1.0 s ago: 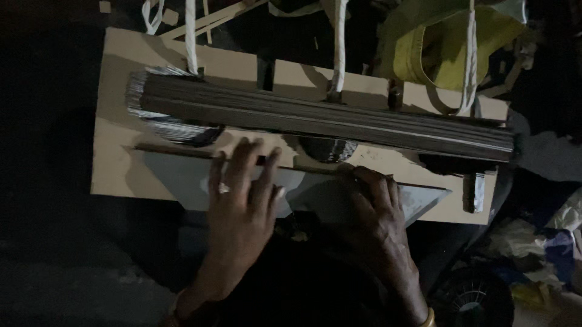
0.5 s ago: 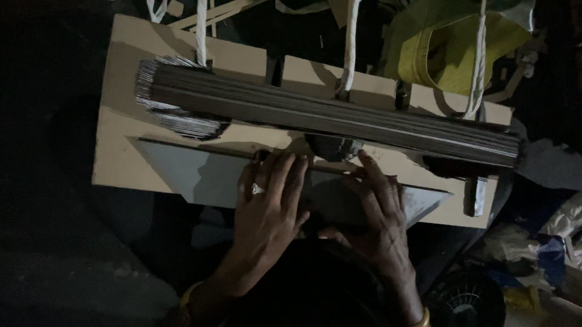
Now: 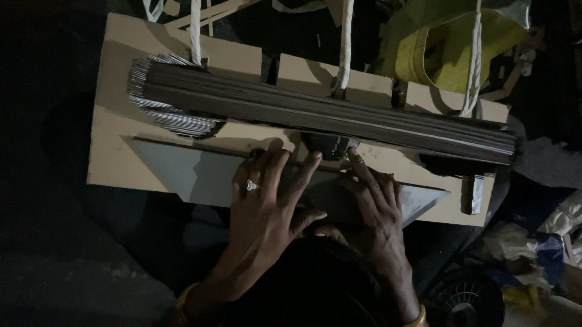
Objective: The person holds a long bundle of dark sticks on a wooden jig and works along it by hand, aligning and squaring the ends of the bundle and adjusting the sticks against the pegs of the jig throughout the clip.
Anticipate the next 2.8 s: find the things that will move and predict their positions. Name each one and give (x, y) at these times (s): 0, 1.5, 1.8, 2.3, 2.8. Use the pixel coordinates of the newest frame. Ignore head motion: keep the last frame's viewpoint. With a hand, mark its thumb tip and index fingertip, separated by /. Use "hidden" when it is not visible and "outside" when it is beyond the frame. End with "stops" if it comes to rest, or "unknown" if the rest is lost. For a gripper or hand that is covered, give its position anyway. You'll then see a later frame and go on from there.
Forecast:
grey trapezoid metal sheet stack: (289, 186) (298, 178) (302, 178) (295, 184) (295, 183)
left hand: (328, 219)/(314, 158) (305, 187)/(283, 142) (149, 146)/(121, 119) (168, 141)/(141, 107) (171, 145)/(151, 119)
right hand: (315, 233)/(342, 177) (330, 209)/(351, 170) (330, 211)/(352, 171) stops

